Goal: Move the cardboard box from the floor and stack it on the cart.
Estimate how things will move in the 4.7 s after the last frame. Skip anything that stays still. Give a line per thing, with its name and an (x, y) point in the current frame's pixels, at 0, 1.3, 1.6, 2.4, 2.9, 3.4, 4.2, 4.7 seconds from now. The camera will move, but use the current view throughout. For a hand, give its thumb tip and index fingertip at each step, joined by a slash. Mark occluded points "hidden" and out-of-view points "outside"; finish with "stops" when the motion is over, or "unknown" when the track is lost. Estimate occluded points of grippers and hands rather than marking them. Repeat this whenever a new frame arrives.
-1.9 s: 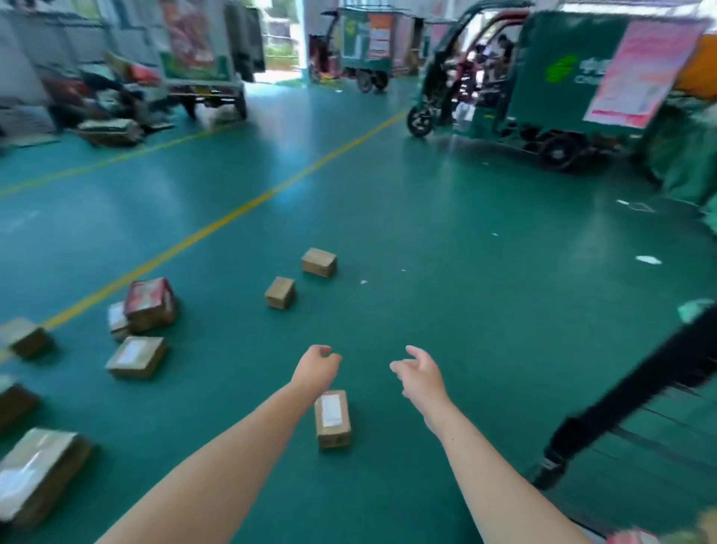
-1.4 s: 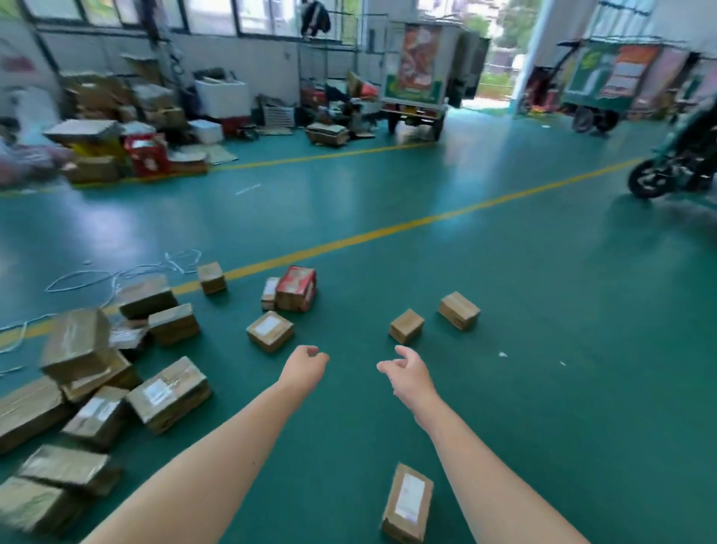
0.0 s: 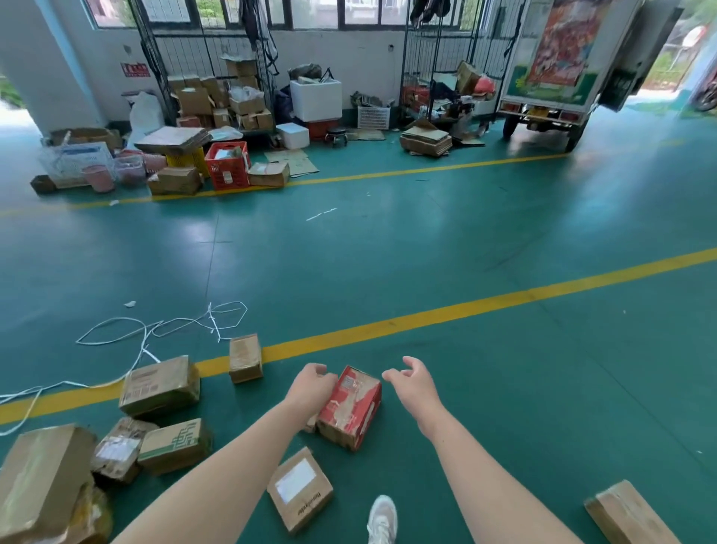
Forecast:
red cardboard box with torn tape: (350, 406) (350, 406) (350, 406) (360, 410) (421, 457) (452, 473) outside hidden
left hand: (333, 374)/(323, 365) (325, 356)/(325, 358) (324, 393)/(322, 393) (356, 393)/(348, 397) (418, 430)/(408, 426) (444, 430)/(444, 425) outside unknown
right hand: (386, 371)/(404, 357) (355, 372)/(370, 380) (349, 407)/(365, 414) (367, 403)/(368, 414) (425, 452)/(426, 470) (435, 461)/(433, 502) unknown

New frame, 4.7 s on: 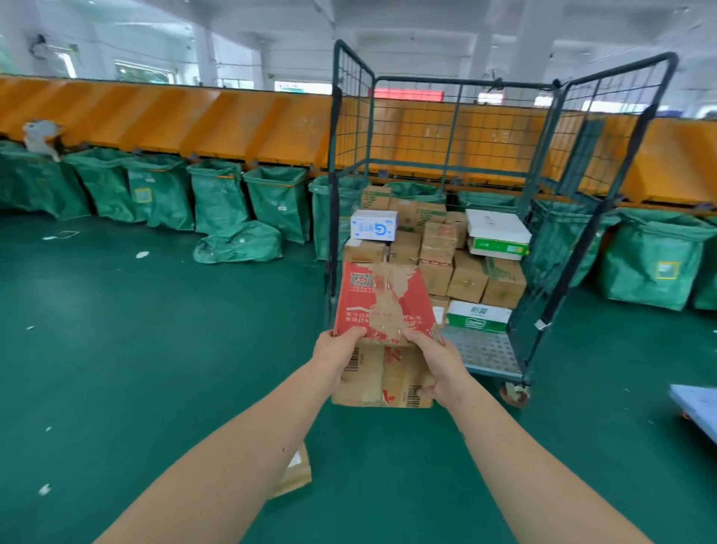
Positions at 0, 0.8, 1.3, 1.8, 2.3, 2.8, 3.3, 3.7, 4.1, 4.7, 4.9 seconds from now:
red cardboard box with torn tape: (384, 332) (424, 241) (430, 218) (426, 198) (417, 202) (414, 213) (413, 221) stops
brown cardboard box with red stamp print: (439, 241) (439, 241) (439, 241) (439, 241) (439, 241) (439, 241) (439, 241) (439, 241) (443, 234) (443, 225) (445, 219)
left hand: (365, 327)/(348, 335) (413, 235)/(398, 242) (421, 212)/(411, 218) (420, 191)/(413, 196) (412, 191)/(408, 199) (410, 208)/(406, 210) (406, 214)/(404, 217) (421, 209)/(422, 211) (442, 224)/(442, 225) (439, 224)/(440, 226) (447, 219)/(448, 223)
right hand: (403, 329)/(421, 336) (435, 237)/(446, 246) (439, 215)/(445, 221) (434, 197)/(439, 204) (423, 199)/(427, 204) (419, 210)/(422, 213) (419, 219)/(421, 219) (434, 217)/(435, 217) (448, 224)/(449, 226) (454, 228)/(450, 226) (457, 226)/(456, 224)

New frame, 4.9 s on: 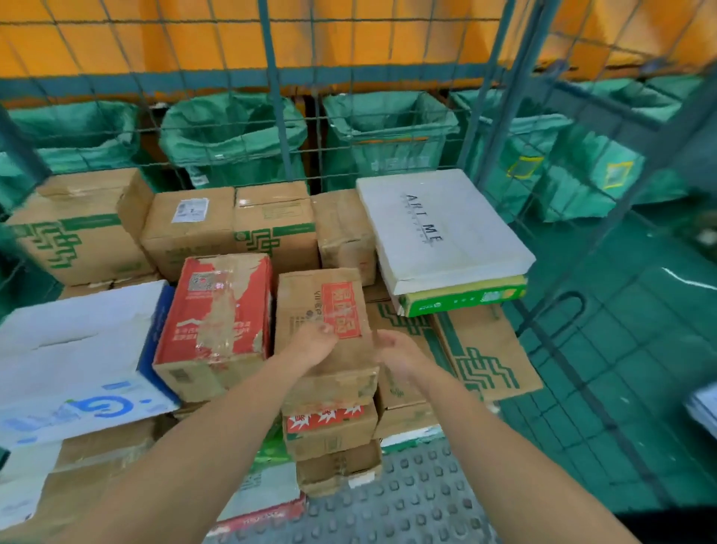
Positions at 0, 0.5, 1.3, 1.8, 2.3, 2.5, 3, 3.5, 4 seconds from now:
left hand: (331, 327)/(339, 326) (515, 469)/(533, 471) unknown
right hand: (371, 358)/(364, 335) outside unknown

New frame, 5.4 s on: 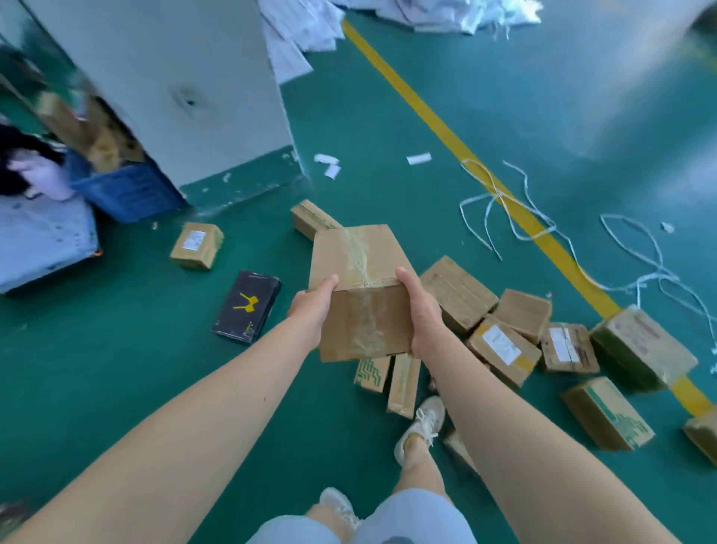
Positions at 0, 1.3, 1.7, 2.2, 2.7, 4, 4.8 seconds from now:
long plain taped cardboard box: (361, 292) outside hidden hidden hidden outside outside
left hand: (335, 270)/(319, 291) outside unknown
right hand: (395, 264)/(396, 288) outside unknown

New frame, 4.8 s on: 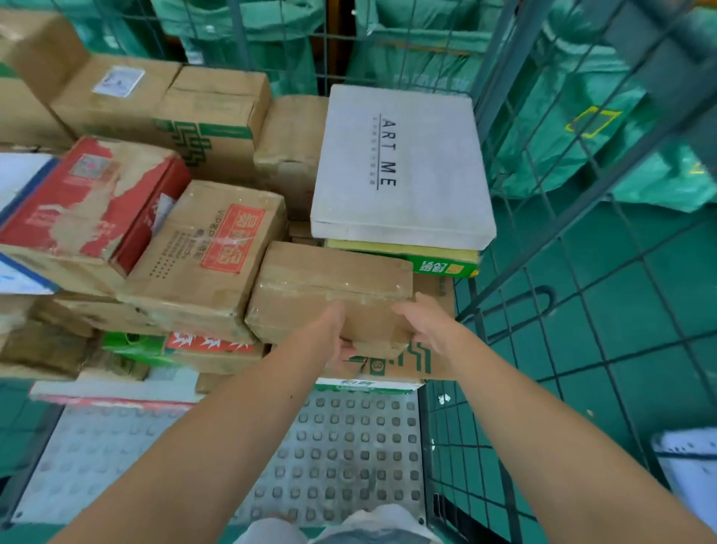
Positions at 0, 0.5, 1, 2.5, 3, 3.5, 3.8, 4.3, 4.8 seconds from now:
left hand: (358, 313)/(358, 332) (403, 347)/(399, 354) outside unknown
right hand: (390, 306)/(415, 294) (456, 392)/(483, 376) outside unknown

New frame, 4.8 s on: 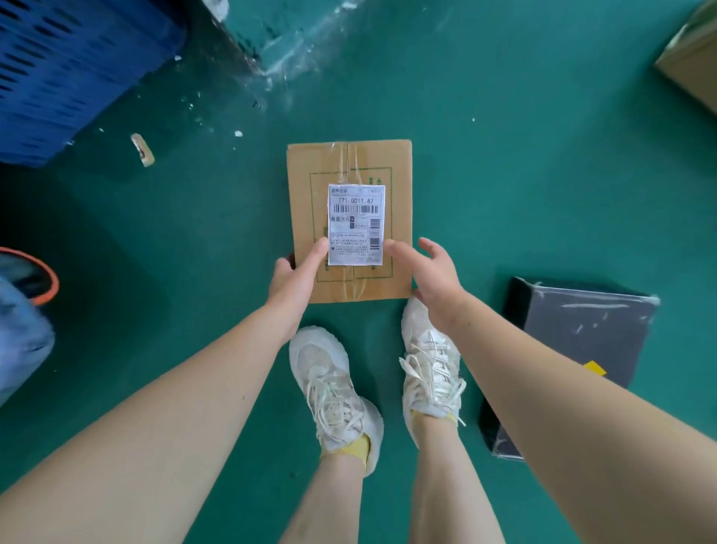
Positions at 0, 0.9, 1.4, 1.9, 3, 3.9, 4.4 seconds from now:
small cardboard box with white shipping label: (351, 221) (523, 201) hidden hidden hidden hidden hidden
left hand: (327, 235)/(301, 255) (517, 218)/(434, 237) unknown
right hand: (382, 244)/(416, 242) (588, 233)/(540, 249) unknown

